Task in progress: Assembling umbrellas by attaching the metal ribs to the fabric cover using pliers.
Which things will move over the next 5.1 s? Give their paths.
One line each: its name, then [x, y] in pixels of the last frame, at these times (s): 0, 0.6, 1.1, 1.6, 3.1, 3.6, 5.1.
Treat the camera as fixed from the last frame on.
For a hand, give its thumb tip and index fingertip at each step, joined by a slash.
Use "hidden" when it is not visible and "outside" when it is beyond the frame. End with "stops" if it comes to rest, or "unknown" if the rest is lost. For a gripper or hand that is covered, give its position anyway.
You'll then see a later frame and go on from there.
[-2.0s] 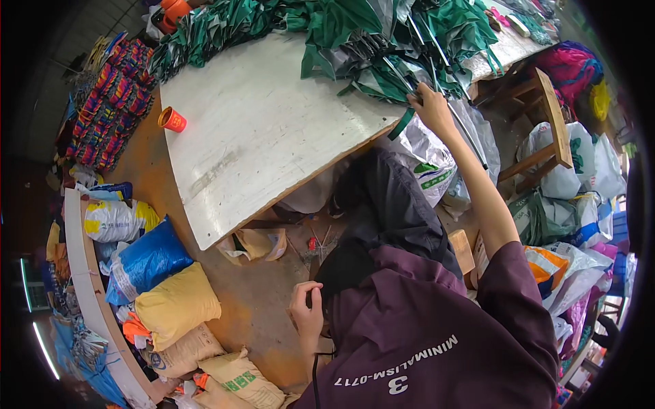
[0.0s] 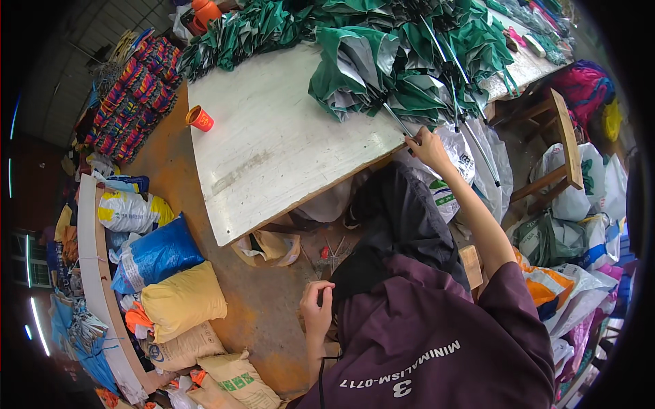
green folding umbrella with silver lining: hidden hidden hidden [266, 35] [291, 181] [285, 186] [287, 176]
blue-handled pliers: hidden hidden [408, 220] hidden [356, 236] [338, 226] [352, 217]
left hand: [328, 288]/[330, 287] [307, 263]/[308, 262] [276, 59]/[253, 56] [283, 18]/[262, 19] [234, 191]/[245, 185] [319, 225]/[318, 232] [370, 263]/[362, 271]
right hand: [407, 138]/[418, 139] [423, 183]/[430, 172] [402, 229]/[406, 217] [404, 227]/[407, 214] [331, 200]/[319, 216] [322, 216]/[320, 233] [322, 198]/[317, 208]

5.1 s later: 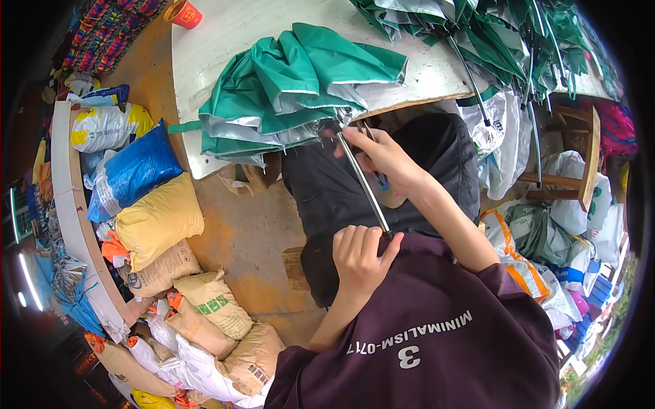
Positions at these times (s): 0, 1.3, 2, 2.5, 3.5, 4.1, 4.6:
green folding umbrella with silver lining: [299, 94] [358, 138] [361, 146] [367, 143] [368, 137] [366, 138] [362, 137]
blue-handled pliers: [377, 166] [418, 221] [412, 223] [383, 259] [368, 221] [365, 219] [347, 230]
left hand: [389, 231]/[378, 240] [279, 218]/[290, 210] [315, 239]/[313, 209] [324, 221]/[316, 215] [325, 220]/[325, 223] [322, 219]/[316, 223] [319, 222]/[320, 212]
right hand: [344, 133]/[331, 142] [405, 216]/[393, 205] [400, 222]/[393, 212] [365, 245]/[358, 230] [341, 220]/[334, 210] [338, 219]/[338, 212] [340, 221]/[341, 211]

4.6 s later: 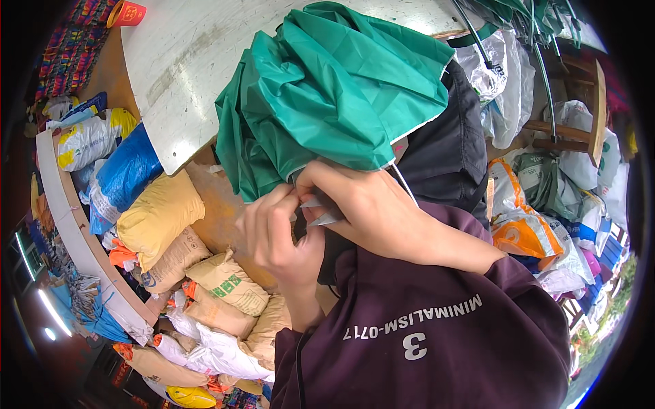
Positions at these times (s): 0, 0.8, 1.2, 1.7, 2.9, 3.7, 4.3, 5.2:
green folding umbrella with silver lining: [330, 97] [328, 102] [331, 103] [307, 107] [295, 112] [335, 97] [317, 82] [327, 98]
blue-handled pliers: [325, 212] [320, 213] [312, 211] hidden hidden [425, 200] [456, 211] [409, 211]
left hand: [295, 204]/[291, 194] [285, 214]/[282, 209] [289, 216]/[287, 213] [304, 214]/[297, 212] [231, 245]/[214, 242] [302, 199]/[300, 193] [260, 184]/[256, 177] [295, 188]/[290, 191]
right hand: [316, 201]/[314, 190] [331, 230]/[317, 199] [329, 225]/[317, 203] [332, 222]/[317, 203] [374, 185]/[355, 148] [415, 203]/[416, 177] [441, 209]/[429, 185] [393, 206]/[386, 186]

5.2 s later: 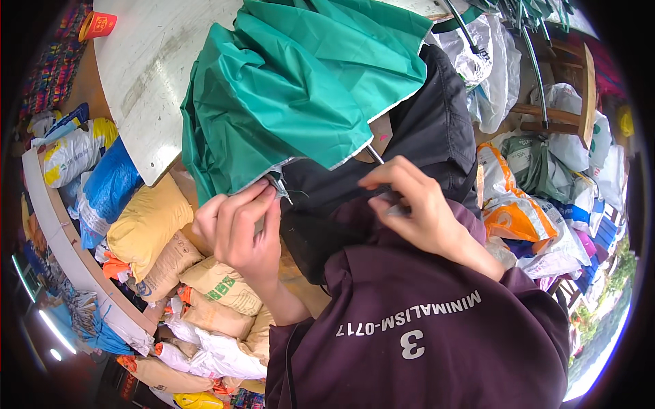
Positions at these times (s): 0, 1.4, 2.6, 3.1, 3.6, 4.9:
blue-handled pliers: [397, 207] [321, 194] [399, 186] [326, 198] [325, 197] hidden
left hand: [274, 190]/[268, 194] [295, 195]/[291, 186] [283, 198]/[278, 193] [270, 219]/[268, 216] [273, 211]/[250, 206] [283, 179]/[284, 171]
right hand: [379, 201]/[371, 181] [314, 194]/[303, 164] [319, 200]/[300, 183] [308, 215]/[281, 159] [301, 222]/[268, 174] [454, 352]/[418, 345]

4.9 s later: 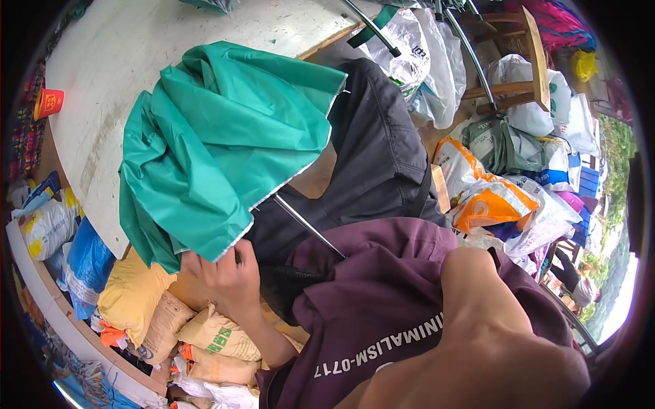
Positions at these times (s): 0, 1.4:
green folding umbrella with silver lining: [225, 148] [186, 159]
left hand: [232, 235]/[230, 228] [166, 262]/[161, 266]
right hand: [389, 399]/[349, 393] [354, 225]/[354, 216]

